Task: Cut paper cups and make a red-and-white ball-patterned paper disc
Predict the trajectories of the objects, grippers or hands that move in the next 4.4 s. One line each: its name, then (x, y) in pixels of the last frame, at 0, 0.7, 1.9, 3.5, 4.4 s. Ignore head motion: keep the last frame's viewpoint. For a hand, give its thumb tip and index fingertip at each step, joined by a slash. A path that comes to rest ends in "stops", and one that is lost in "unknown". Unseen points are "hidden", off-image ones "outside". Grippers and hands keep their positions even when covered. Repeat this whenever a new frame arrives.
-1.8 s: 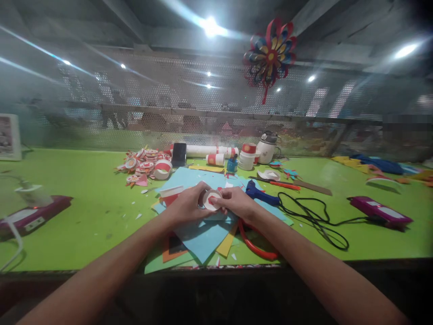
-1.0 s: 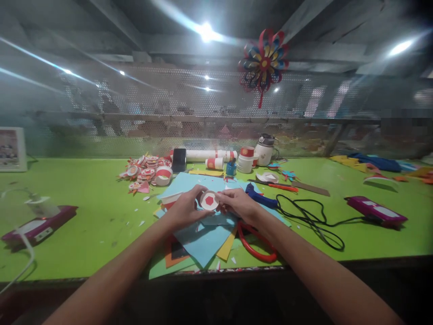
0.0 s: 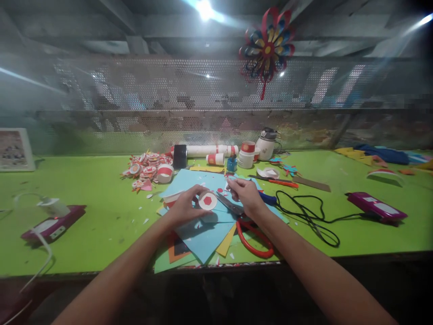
white paper disc with red hexagon: (208, 201) (208, 202) (210, 204) (208, 200) (213, 212)
blue hot glue gun: (264, 196) (264, 196) (255, 193) (255, 193) (273, 178)
left hand: (213, 213)/(210, 194) (212, 213)/(213, 193) (214, 213)/(214, 199) (212, 210)/(208, 192) (217, 219)/(217, 207)
right hand: (226, 178)/(229, 190) (216, 190)/(220, 199) (262, 196)/(262, 201) (263, 200)/(266, 196) (278, 184)/(278, 178)

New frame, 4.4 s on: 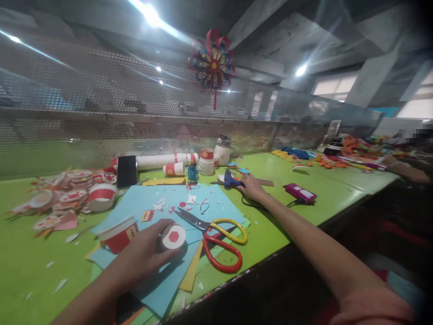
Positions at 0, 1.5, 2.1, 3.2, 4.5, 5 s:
white paper disc with red hexagon: (174, 237) (176, 249) (179, 247) (177, 247) (174, 248) (173, 247)
translucent white pen: hidden hidden hidden (225, 184) (207, 230) (209, 234)
left hand: (179, 245)/(179, 229) (180, 271)/(177, 244) (182, 269)/(172, 251) (182, 265)/(182, 239) (179, 261)/(176, 239) (178, 262)/(175, 239)
right hand: (237, 187)/(236, 181) (219, 199)/(218, 199) (142, 186)/(141, 180) (201, 193)/(203, 193) (182, 250)/(184, 250) (186, 248)/(185, 252)

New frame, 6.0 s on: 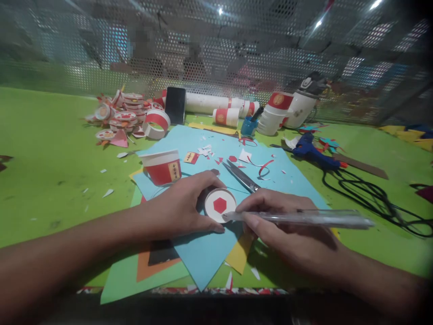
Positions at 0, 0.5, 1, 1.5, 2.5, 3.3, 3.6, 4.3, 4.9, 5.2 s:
translucent white pen: (296, 218) (295, 218) (295, 218) (295, 217) (295, 216) (294, 216) (294, 215) (292, 212) stops

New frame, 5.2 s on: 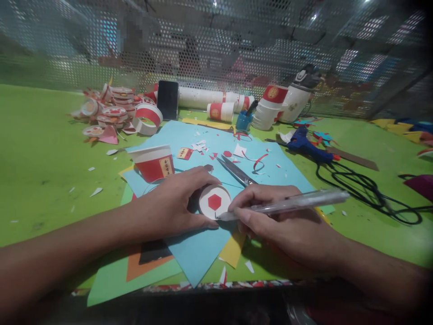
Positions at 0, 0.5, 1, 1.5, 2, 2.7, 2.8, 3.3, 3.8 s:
white paper disc with red hexagon: (214, 202) (220, 204) (228, 192) (228, 211) (222, 195) (222, 191) (222, 192) (216, 197) (215, 201)
translucent white pen: (283, 206) (290, 201) (297, 192) (297, 201) (299, 198) (295, 196) (294, 197) (295, 191) (288, 192)
left hand: (217, 223)/(219, 191) (218, 226)/(229, 183) (218, 212)/(229, 173) (228, 234)/(248, 196) (220, 215)/(232, 181) (220, 213)/(226, 175) (220, 212)/(226, 174) (214, 216)/(218, 189) (218, 220)/(213, 189)
right hand: (239, 216)/(233, 222) (248, 187)/(238, 176) (247, 188)/(246, 181) (245, 194)/(246, 195) (245, 196)/(250, 192) (241, 196)/(248, 193) (240, 195)/(245, 193) (245, 193)/(230, 200) (235, 200)/(239, 214)

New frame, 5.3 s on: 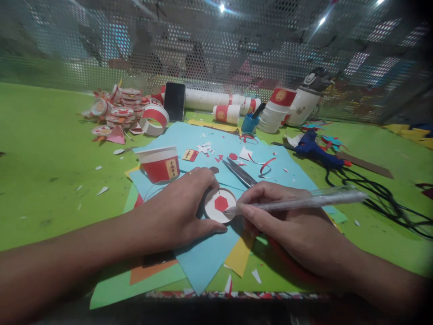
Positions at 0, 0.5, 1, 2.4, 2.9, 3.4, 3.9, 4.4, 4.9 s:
white paper disc with red hexagon: (221, 204) (221, 204) (221, 204) (222, 205) (223, 206) (234, 211) (234, 206) (229, 202) (223, 203)
translucent white pen: (295, 204) (295, 202) (296, 203) (294, 204) (294, 205) (305, 209) (306, 200) (302, 204) (329, 203)
left hand: (224, 224)/(215, 198) (225, 224)/(216, 198) (225, 224)/(215, 199) (224, 222)/(219, 198) (223, 223)/(220, 198) (230, 232)/(237, 197) (235, 228)/(239, 193) (235, 221)/(237, 190) (222, 217)/(228, 195)
right hand: (239, 207)/(241, 216) (240, 208)/(242, 217) (241, 208)/(244, 218) (243, 213)/(242, 221) (241, 213)/(242, 224) (253, 191)/(243, 182) (247, 196)/(246, 184) (244, 199)/(241, 190) (267, 179)/(256, 175)

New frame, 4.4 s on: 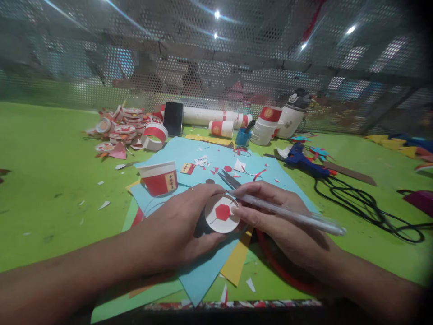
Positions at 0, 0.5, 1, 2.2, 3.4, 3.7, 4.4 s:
translucent white pen: (285, 212) (305, 210) (282, 204) (281, 210) stops
left hand: (228, 230)/(230, 201) (217, 227)/(223, 206) (219, 232)/(221, 206) (218, 239)/(219, 207) (219, 238)/(218, 209) (219, 240)/(217, 211) (218, 239)/(215, 211)
right hand: (235, 209)/(233, 201) (255, 190)/(246, 187) (236, 206)/(240, 216) (235, 213)/(240, 224) stops

